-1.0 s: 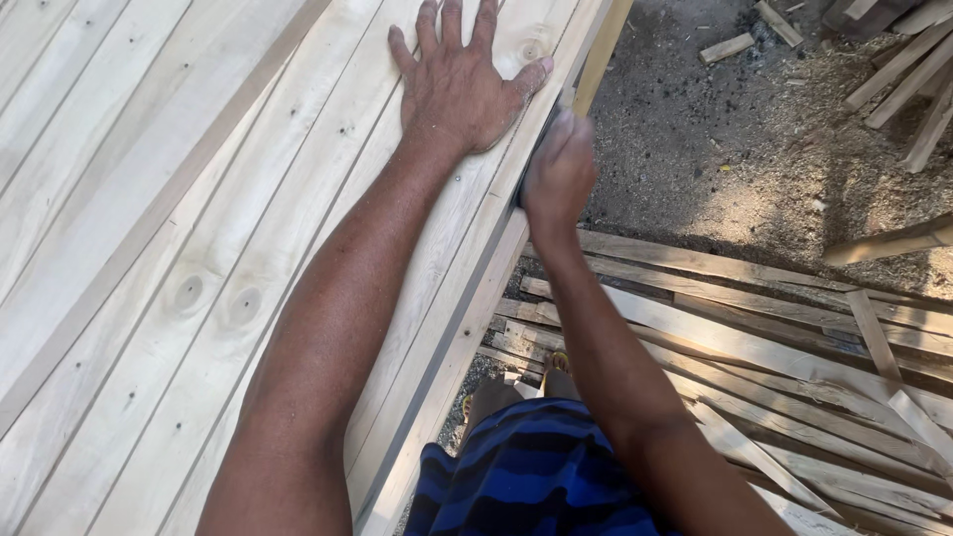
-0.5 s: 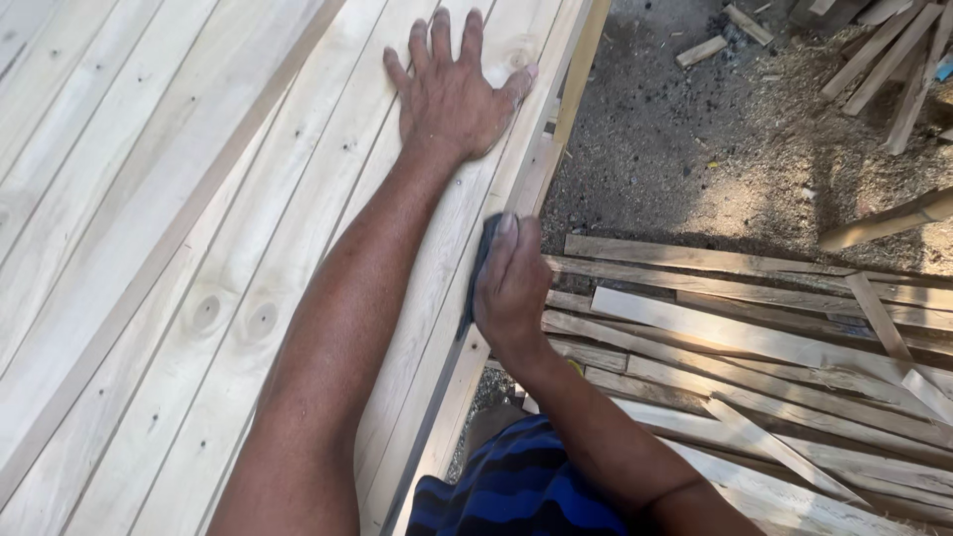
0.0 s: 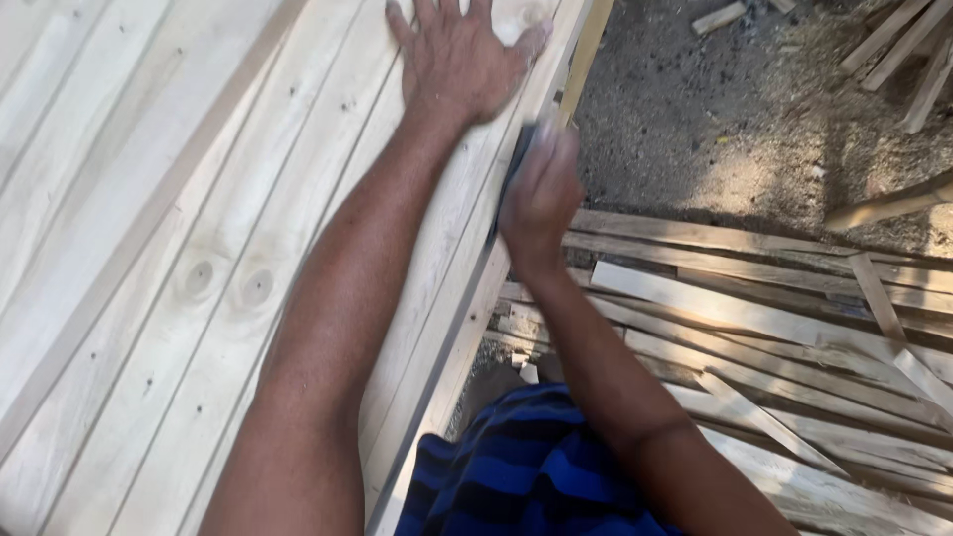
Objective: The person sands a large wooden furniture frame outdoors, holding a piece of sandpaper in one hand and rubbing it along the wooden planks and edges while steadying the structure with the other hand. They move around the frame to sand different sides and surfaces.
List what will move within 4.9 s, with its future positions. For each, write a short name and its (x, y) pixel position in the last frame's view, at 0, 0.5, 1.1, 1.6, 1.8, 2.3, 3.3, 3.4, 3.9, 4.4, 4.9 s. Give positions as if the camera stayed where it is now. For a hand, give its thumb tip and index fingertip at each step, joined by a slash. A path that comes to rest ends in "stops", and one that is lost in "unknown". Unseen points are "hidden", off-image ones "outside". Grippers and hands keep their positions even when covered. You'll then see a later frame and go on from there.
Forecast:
dark sandpaper piece: (514, 168) (538, 128) (525, 161) (527, 148) (564, 52) (552, 78) (526, 155) (551, 89) (533, 127) (536, 148) (496, 245)
left hand: (541, 37)/outside (538, 34)/outside outside outside outside outside outside outside outside (528, 68)/(516, 11) (534, 60)/(522, 6)
right hand: (548, 132)/(535, 146) (551, 110)/(539, 129) (554, 99)/(541, 109) (558, 82)/(548, 93) (585, 27)/(572, 52) (574, 49)/(565, 60) (555, 89)/(546, 102) (575, 54)/(563, 72) (551, 120)/(538, 138) (554, 139)/(541, 156) (529, 192)/(519, 208)

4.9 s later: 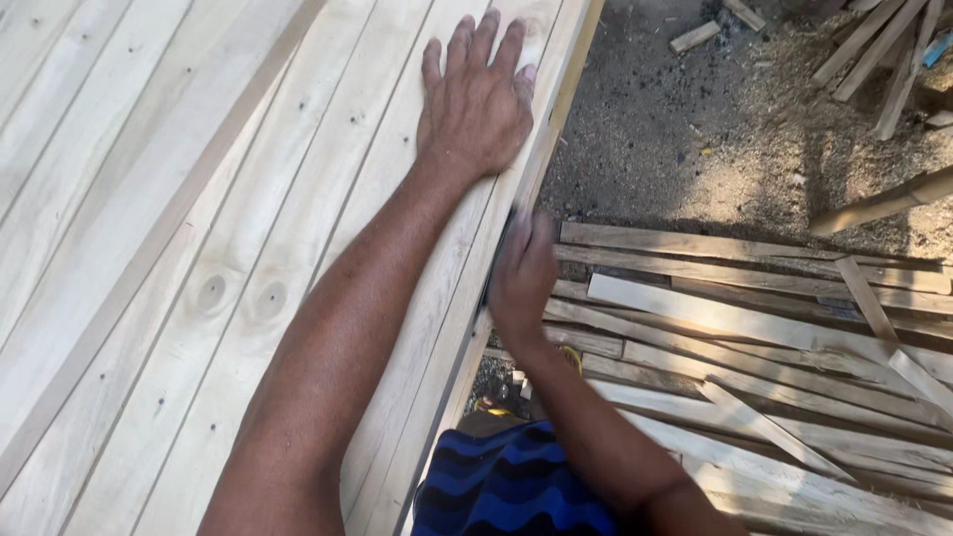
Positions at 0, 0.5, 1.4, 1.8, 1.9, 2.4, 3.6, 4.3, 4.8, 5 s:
dark sandpaper piece: (499, 253) (504, 225) (552, 85) (571, 37) (561, 73) (578, 27) (567, 64) outside (578, 32) (580, 27)
left hand: (530, 73)/(516, 23) (526, 63)/(511, 14) outside outside outside outside stops
right hand: (529, 200)/(519, 216) (539, 157)/(531, 162) (583, 11)/(576, 16) outside/(586, 10) (594, 0)/(581, 23) outside outside/(586, 22) outside outside/(588, 17) outside

